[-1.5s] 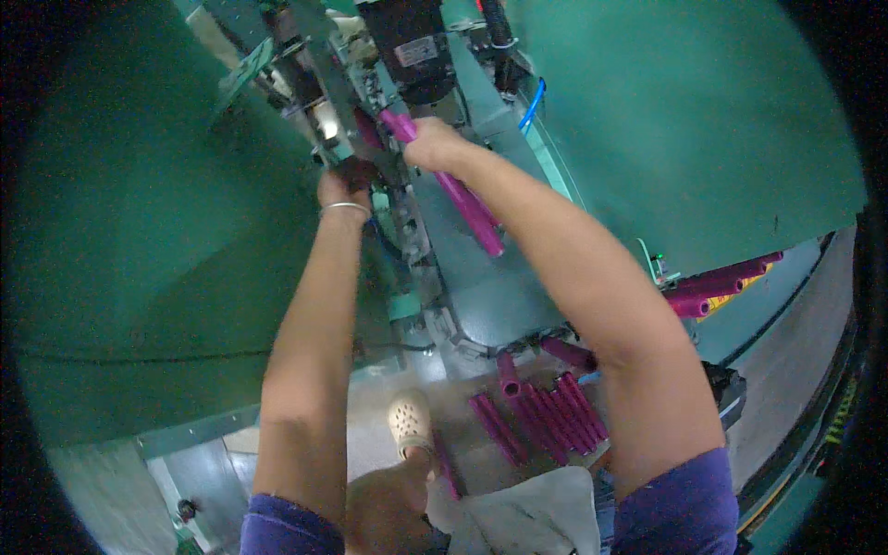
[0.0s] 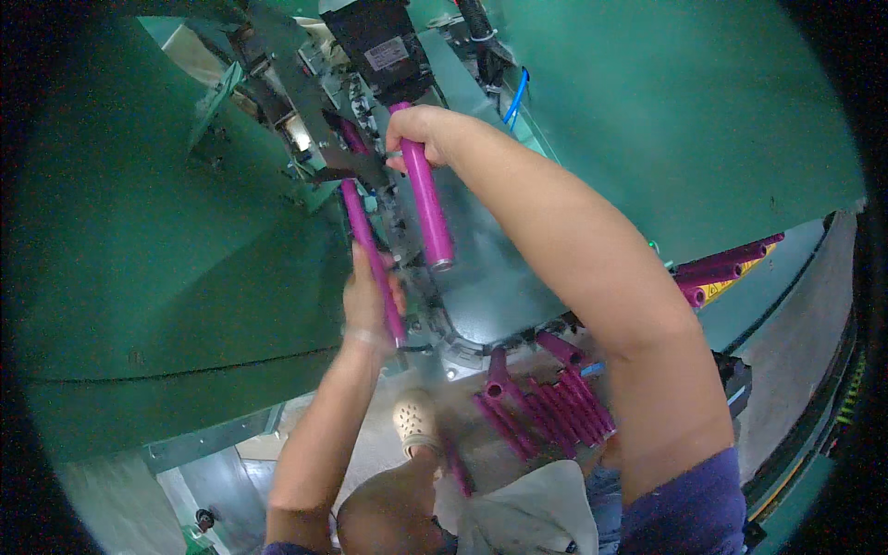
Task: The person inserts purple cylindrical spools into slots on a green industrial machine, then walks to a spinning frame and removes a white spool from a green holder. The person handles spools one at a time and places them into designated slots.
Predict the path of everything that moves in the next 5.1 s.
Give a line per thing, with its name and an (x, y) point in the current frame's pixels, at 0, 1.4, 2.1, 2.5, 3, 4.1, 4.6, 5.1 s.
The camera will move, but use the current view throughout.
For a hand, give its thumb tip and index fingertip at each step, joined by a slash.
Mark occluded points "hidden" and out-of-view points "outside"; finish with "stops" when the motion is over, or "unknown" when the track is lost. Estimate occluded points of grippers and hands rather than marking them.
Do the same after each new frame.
purple cylindrical spool: (423, 187) (476, 400) (464, 404) (466, 414) stops
purple cylindrical spool: (373, 261) (468, 406) (455, 409) (449, 434) stops
purple cylindrical spool: (354, 137) (375, 170) (355, 161) (359, 190) (346, 267) (391, 259) (368, 195) (373, 201)
left hand: (351, 242)/(389, 264) (372, 188)/(373, 190) (357, 191)/(367, 197) (354, 226)/(365, 221) (335, 306)/(345, 305) (417, 291)/(411, 276) (381, 204)/(361, 189) (385, 215)/(373, 208)
right hand: (385, 147)/(388, 144) (460, 402)/(470, 377) (444, 409)/(459, 384) (418, 480)/(409, 443) (390, 213)/(409, 210) (369, 237)/(386, 241) (358, 144)/(366, 144) (357, 139)/(353, 143)

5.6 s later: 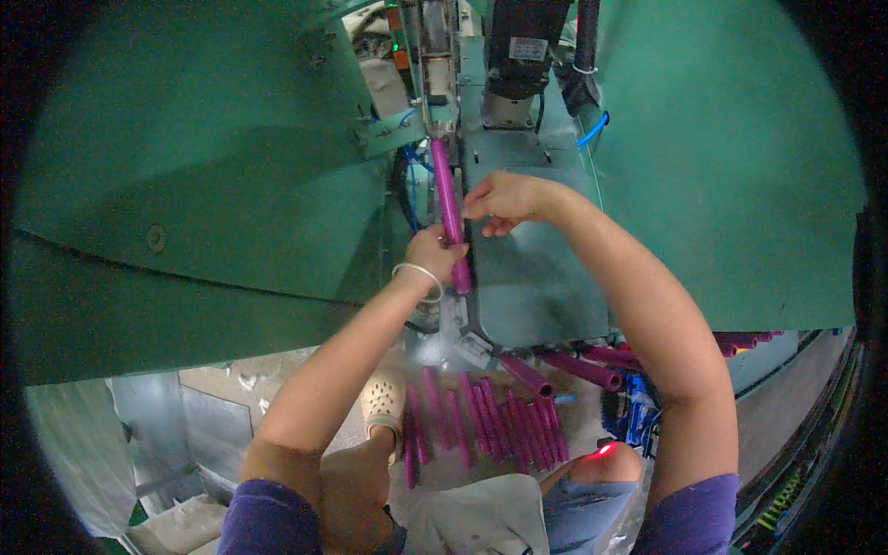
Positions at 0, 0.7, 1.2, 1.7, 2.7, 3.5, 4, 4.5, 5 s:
purple cylindrical spool: (437, 408) (437, 408) (437, 408) (437, 408) (443, 422) (431, 372) (394, 171) (420, 142) (443, 152)
purple cylindrical spool: (451, 215) (440, 145) (442, 141) (442, 137) (442, 141) (442, 141) (442, 141) (442, 141) hidden
left hand: (466, 249)/(456, 242) (452, 162)/(432, 149) (449, 162)/(431, 154) (445, 148)/(431, 147) (444, 388)/(428, 386) (424, 396)/(419, 352) (384, 172)/(365, 148) (427, 139)/(413, 122) (451, 155)/(435, 139)
right hand: (468, 216)/(466, 218) (458, 95)/(448, 89) (452, 98)/(438, 83) (446, 103)/(434, 93) (449, 95)/(440, 84) (450, 102)/(451, 82) stops

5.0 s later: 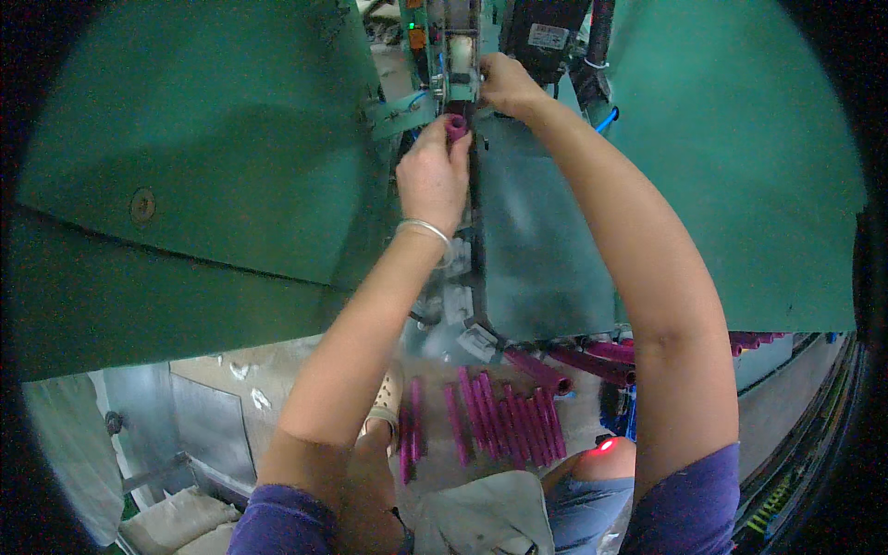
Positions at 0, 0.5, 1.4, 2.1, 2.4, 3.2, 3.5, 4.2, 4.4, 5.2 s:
purple cylindrical spool: (455, 136) (456, 129) (446, 177) (448, 136) (449, 125) (458, 129) (458, 134) (457, 126) (451, 137) (457, 134)
left hand: (464, 140)/(448, 122) (463, 135)/(448, 126) (458, 172)/(438, 173) (461, 142)/(444, 132) (464, 126)/(443, 127) (458, 151)/(450, 129) (463, 161)/(449, 141) (463, 144)/(444, 132) (463, 148)/(440, 140) (443, 179)/(439, 180)
right hand: (466, 92)/(461, 71) (475, 89)/(470, 73) (464, 86)/(460, 62) (476, 95)/(465, 84) (477, 100)/(460, 81) (479, 88)/(456, 75) (479, 90)/(458, 81) (466, 134)/(457, 82) (452, 128)/(465, 68) (450, 121)/(462, 78)

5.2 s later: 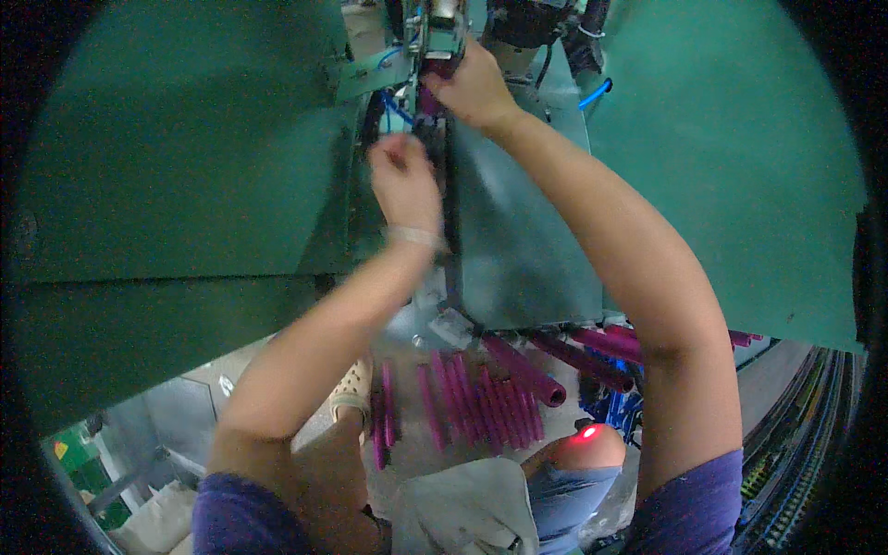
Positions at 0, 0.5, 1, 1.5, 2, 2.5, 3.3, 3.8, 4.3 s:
purple cylindrical spool: (387, 405) (387, 411) (391, 400) (379, 340) (416, 116) (427, 104) (428, 97) stops
left hand: (413, 146)/(409, 147) (393, 365)/(382, 365) (387, 371)/(395, 330) (395, 313)/(415, 284) (431, 120)/(414, 98) (436, 95)/(409, 95) (432, 121)/(418, 112) (436, 118)/(415, 107) (430, 119)/(403, 109)
right hand: (424, 80)/(440, 33) (427, 77)/(438, 42) (428, 83)/(437, 42) (425, 76)/(436, 51) (421, 83)/(441, 38) (431, 104)/(436, 38) (437, 101)/(435, 48) (422, 83)/(447, 8) (416, 83)/(439, 17)

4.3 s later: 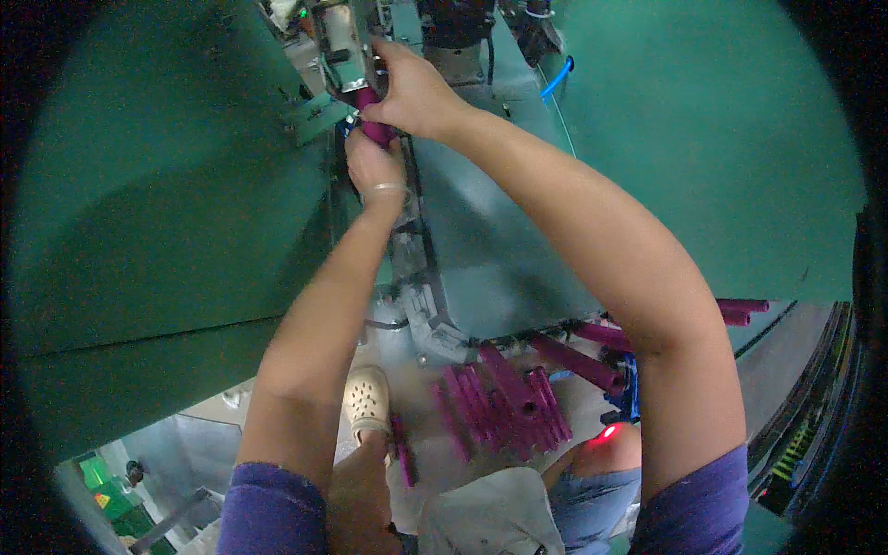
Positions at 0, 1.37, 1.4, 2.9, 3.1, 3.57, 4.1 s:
left hand: (396, 140)/(367, 135) (391, 154)/(375, 140) (392, 153)/(377, 141) (390, 135)/(384, 127) (395, 140)/(387, 132) (389, 128)/(385, 127) (412, 425)/(406, 425)
right hand: (363, 110)/(371, 40) (364, 102)/(372, 38) (365, 102)/(372, 36) (370, 108)/(391, 38) (363, 130)/(374, 59) (372, 119)/(386, 57) (371, 90)/(377, 52)

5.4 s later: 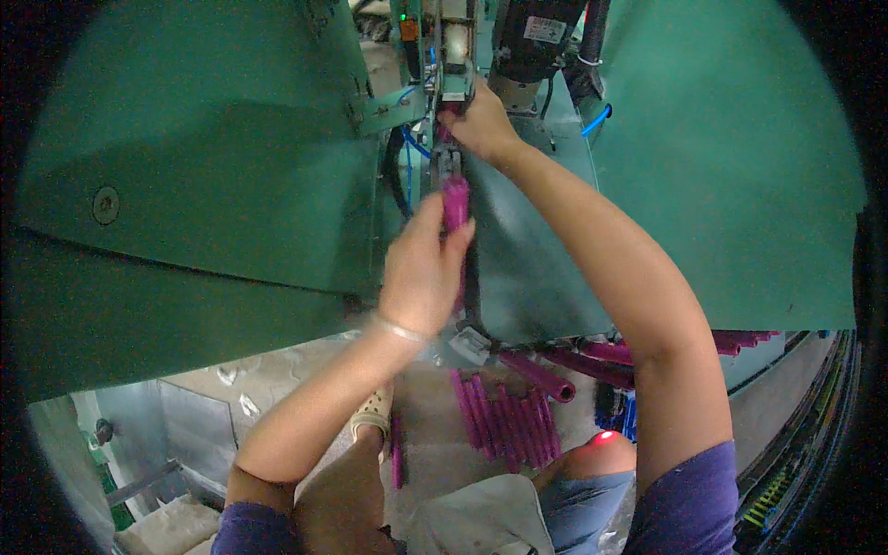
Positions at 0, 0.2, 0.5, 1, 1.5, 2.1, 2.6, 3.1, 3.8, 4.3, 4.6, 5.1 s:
purple cylindrical spool: (455, 243) (444, 191) (445, 136) (449, 124) (442, 131) (444, 126) (446, 117) (442, 122) (443, 122) (445, 122) (443, 123) hidden
purple cylindrical spool: (397, 451) (397, 451) (397, 451) (397, 451) (397, 451) (397, 451) (397, 451) (397, 451) (396, 450) (455, 428) (441, 216) (443, 137)
left hand: (461, 231)/(447, 211) (459, 160)/(440, 144) (464, 129)/(437, 120) (465, 118)/(451, 136) (438, 160)/(425, 145) (446, 142)/(429, 132) (450, 121)/(429, 114) (442, 134)/(429, 124) (396, 422)/(390, 416) (455, 437)/(450, 420) (457, 234)/(444, 212) (451, 142)/(436, 121)
right hand: (442, 116)/(459, 68) (444, 117)/(459, 67) (442, 120)/(461, 65) (447, 147)/(450, 72) (445, 140)/(454, 68) (442, 139)/(447, 67) (442, 117)/(462, 61) (457, 107)/(463, 78) (455, 97)/(472, 78) (450, 110)/(464, 75) (454, 111)/(465, 80) (460, 111)/(463, 90)

